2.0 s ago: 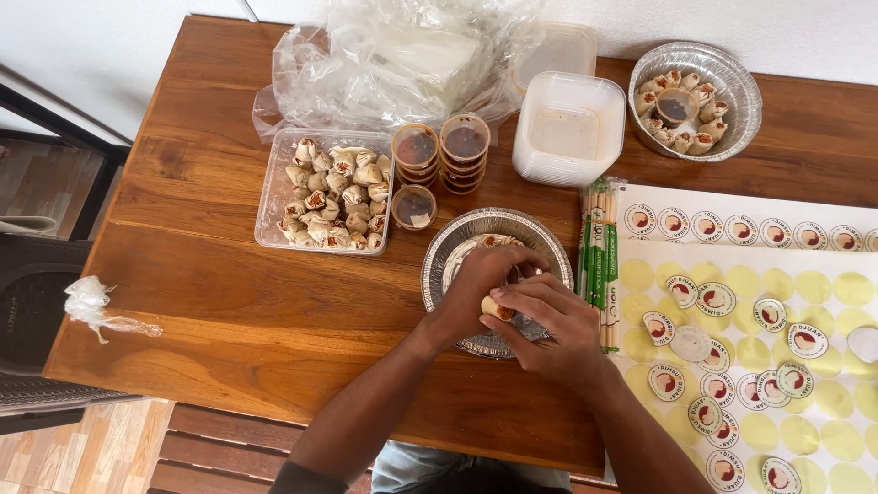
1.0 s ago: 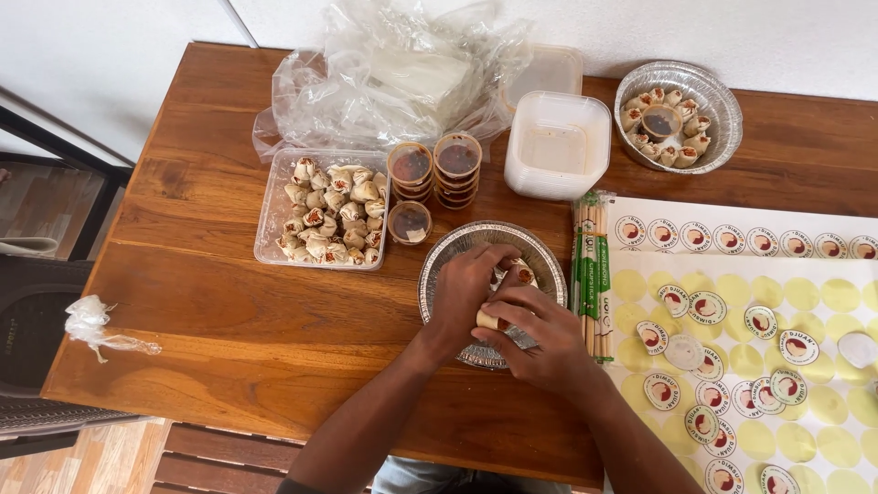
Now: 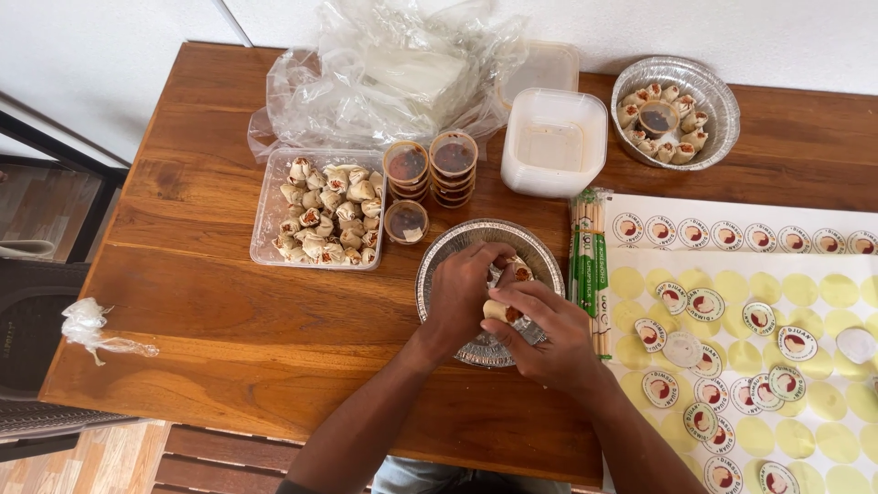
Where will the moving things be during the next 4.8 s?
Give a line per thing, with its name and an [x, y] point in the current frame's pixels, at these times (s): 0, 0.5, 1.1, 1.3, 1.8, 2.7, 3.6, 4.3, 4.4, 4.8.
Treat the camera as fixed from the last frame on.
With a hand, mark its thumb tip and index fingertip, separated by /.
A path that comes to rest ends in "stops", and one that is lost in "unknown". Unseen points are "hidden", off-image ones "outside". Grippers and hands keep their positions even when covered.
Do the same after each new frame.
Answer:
pale dumpling with orange-red topping: [499, 312] [500, 315] [488, 316] [490, 317] [496, 318] [495, 316] [486, 315] [479, 309] [482, 319] [488, 327]
left hand: [513, 268]/[513, 254] [513, 266]/[512, 254] [508, 265]/[510, 253] [510, 266]/[511, 254] [512, 267]/[513, 255] [510, 265]/[509, 254] [509, 266]/[510, 256] [530, 304]/[546, 282] [546, 322]/[557, 291] [535, 341]/[549, 305]
right hand: [487, 316]/[490, 291] [484, 319]/[494, 307] [478, 324]/[478, 306] [485, 321]/[481, 312] [484, 329]/[486, 303] [480, 327]/[484, 298] [477, 323]/[478, 307] [503, 330]/[499, 296] [488, 335]/[486, 301] [485, 338]/[483, 312]

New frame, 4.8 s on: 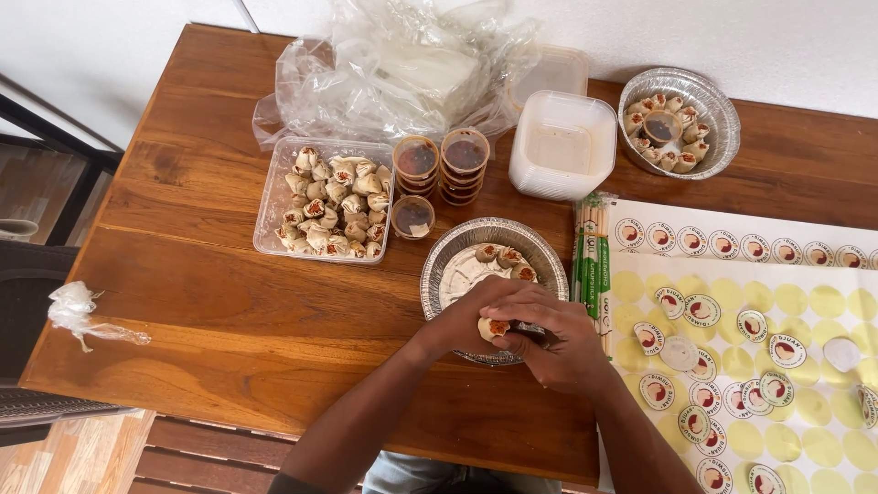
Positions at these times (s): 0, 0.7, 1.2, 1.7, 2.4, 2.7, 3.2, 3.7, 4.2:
left hand: [539, 344]/[553, 308] [544, 340]/[543, 324] [530, 331]/[530, 316] [537, 338]/[547, 318] [551, 337]/[546, 313] [557, 336]/[555, 310] [555, 327]/[566, 298] [550, 318]/[560, 289] [552, 319]/[563, 293]

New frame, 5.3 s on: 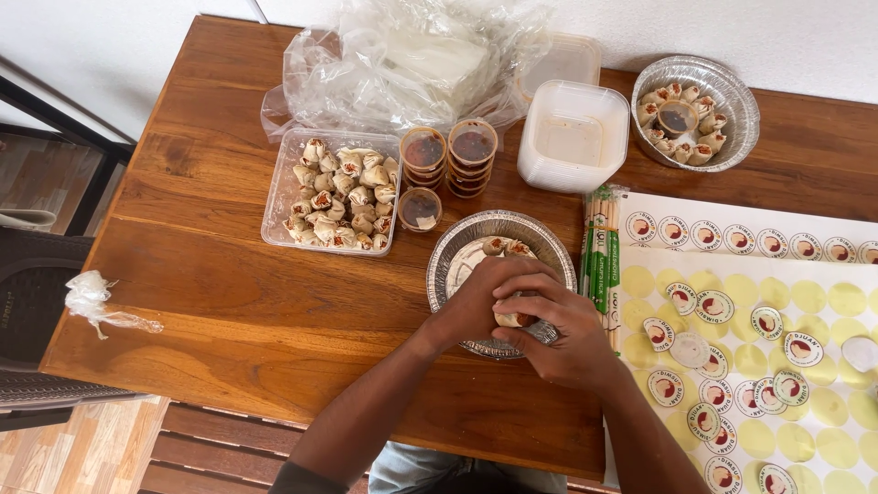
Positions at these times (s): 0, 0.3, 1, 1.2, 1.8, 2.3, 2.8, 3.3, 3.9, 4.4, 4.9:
pale dumpling with orange-red topping: [512, 316] [510, 315] [510, 315] [510, 315] [511, 314] [510, 307] [515, 302] [522, 289] [546, 265] [550, 258] [496, 348]
left hand: [551, 311]/[566, 282] [553, 314]/[566, 278] [554, 307]/[567, 277] [552, 310]/[566, 277] [553, 308]/[563, 275] [549, 307]/[561, 272] [556, 298]/[564, 266] [546, 279]/[543, 240] [519, 240]/[525, 233] [498, 262]/[498, 298] [514, 283]/[509, 304]
right hand: [491, 331]/[495, 311] [496, 327]/[505, 304] [495, 319]/[496, 300] [491, 322]/[489, 305] [490, 319]/[501, 293] [498, 317]/[501, 294] [497, 307]/[515, 282] [508, 295]/[517, 273] [532, 275]/[561, 243] [556, 267]/[557, 241] [495, 367]/[490, 326]

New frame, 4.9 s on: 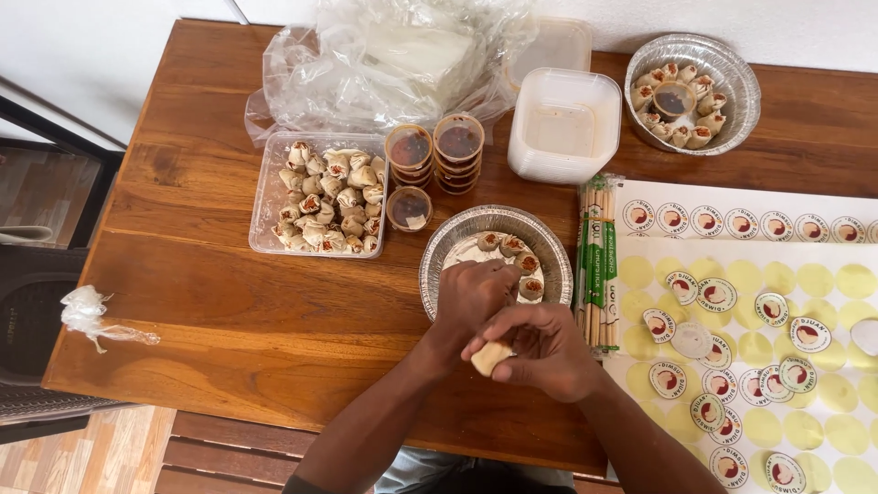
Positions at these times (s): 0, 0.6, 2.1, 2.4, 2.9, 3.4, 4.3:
pale dumpling with orange-red topping: [492, 358] [533, 302] [507, 311] [506, 304] [523, 292] [538, 268] [530, 265]
left hand: [511, 287]/[506, 309] [540, 296]/[527, 294] [563, 285]/[574, 239] [563, 290]/[575, 241] [535, 293]/[556, 274] [551, 282]/[563, 244] [550, 278]/[544, 242]
right hand: [492, 378]/[486, 335] [531, 316]/[538, 284] [479, 320]/[493, 278] [484, 307]/[485, 273] [509, 304]/[520, 273] [560, 266]/[539, 248] [546, 266]/[533, 255]

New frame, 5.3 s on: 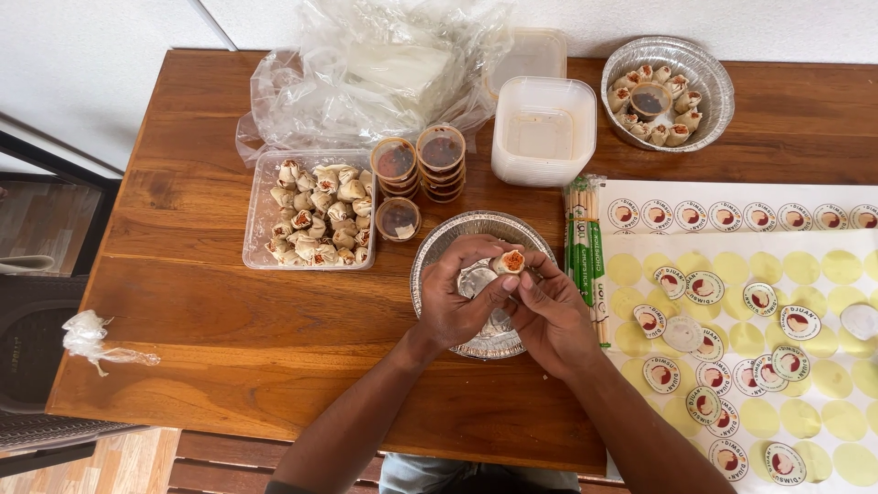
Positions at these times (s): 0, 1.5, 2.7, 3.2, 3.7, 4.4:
left hand: [515, 277]/[500, 251] [515, 282]/[499, 275] [516, 282]/[509, 251] [520, 285]/[513, 252] [524, 286]/[510, 255] [525, 286]/[508, 258]

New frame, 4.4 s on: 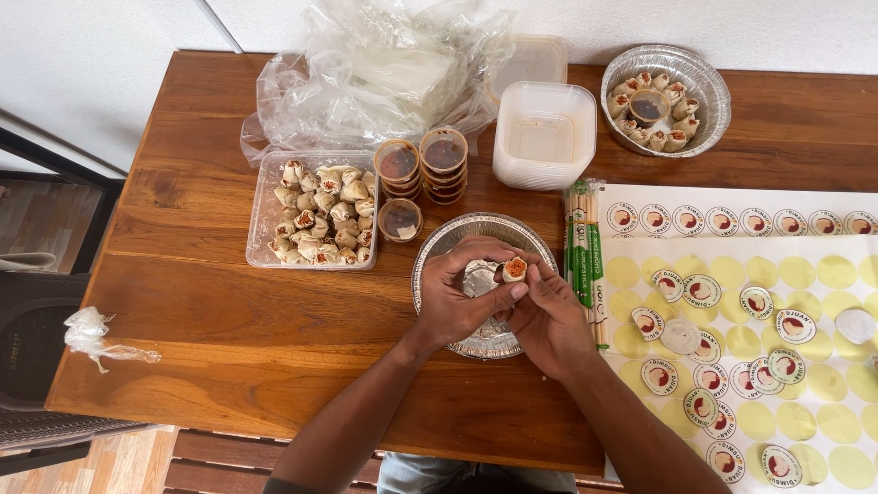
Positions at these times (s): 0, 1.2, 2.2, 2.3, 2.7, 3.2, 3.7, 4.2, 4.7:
pale dumpling with orange-red topping: [514, 269] [513, 266] hidden hidden hidden hidden hidden [457, 257] [457, 257]
left hand: [525, 285]/[509, 257] [524, 276]/[514, 248] [464, 256]/[467, 253] [460, 255]/[468, 253] [462, 265]/[474, 244] [464, 259]/[469, 235] [464, 259]/[470, 238] [459, 239]/[447, 216] [347, 234]/[337, 233]

